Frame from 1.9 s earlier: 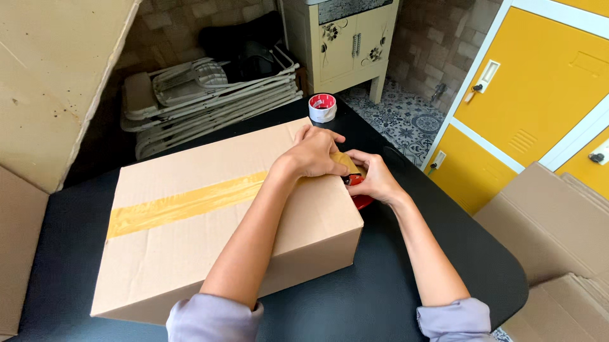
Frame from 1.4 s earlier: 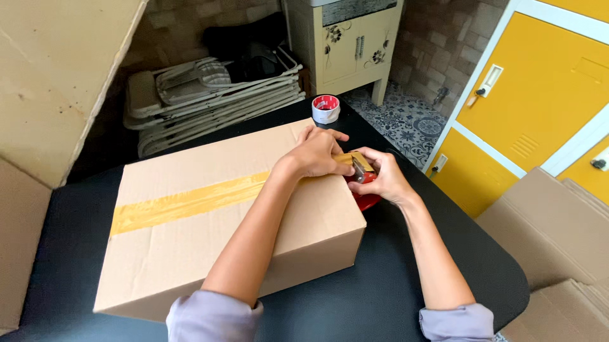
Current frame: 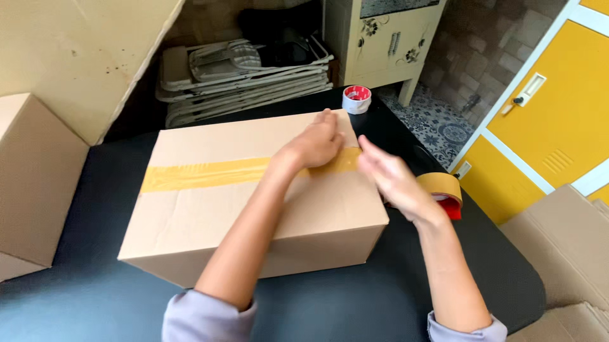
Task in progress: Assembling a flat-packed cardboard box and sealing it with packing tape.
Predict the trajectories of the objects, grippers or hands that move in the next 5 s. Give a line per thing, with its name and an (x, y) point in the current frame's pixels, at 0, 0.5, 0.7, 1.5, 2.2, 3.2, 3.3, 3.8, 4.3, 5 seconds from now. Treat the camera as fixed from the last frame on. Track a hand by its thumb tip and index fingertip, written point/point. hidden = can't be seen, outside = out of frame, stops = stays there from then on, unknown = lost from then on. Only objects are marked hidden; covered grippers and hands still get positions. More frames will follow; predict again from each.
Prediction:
cardboard box with yellow tape: (255, 195) (263, 194) (259, 196) (147, 192) (46, 209) (50, 171) (50, 171) (50, 169) (44, 166) (49, 164)
left hand: (342, 136)/(334, 116) (309, 126)/(306, 111) (242, 123)/(234, 114) (74, 193)/(68, 183) (112, 225)/(68, 208) (109, 186)/(69, 173) (110, 184)/(69, 171) (111, 181)/(71, 169) (49, 184)/outside (56, 186)/outside
right hand: (363, 161)/(360, 137) (362, 177)/(366, 142) (290, 241)/(296, 190) (106, 295)/(116, 238) (118, 247)/(88, 204) (105, 210)/(80, 169) (104, 208)/(80, 168) (102, 208)/(80, 167) (94, 213)/(77, 166) (99, 214)/(80, 167)

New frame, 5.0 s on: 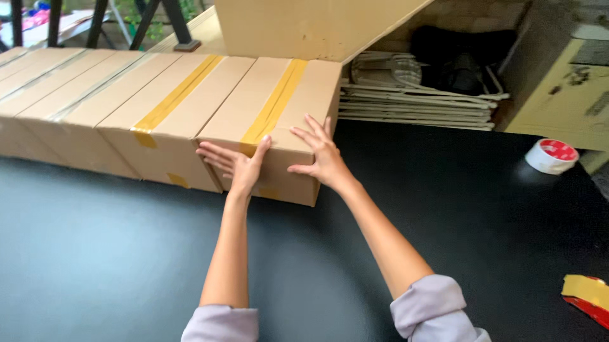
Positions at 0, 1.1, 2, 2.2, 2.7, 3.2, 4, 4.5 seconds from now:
cardboard box with yellow tape: (273, 122) (293, 181) (154, 330) outside outside outside outside outside
left hand: (270, 139)/(204, 143) (273, 201)/(251, 181) outside/(41, 341) outside outside outside outside outside
right hand: (287, 173)/(291, 131) (298, 227)/(308, 196) outside outside outside outside outside outside

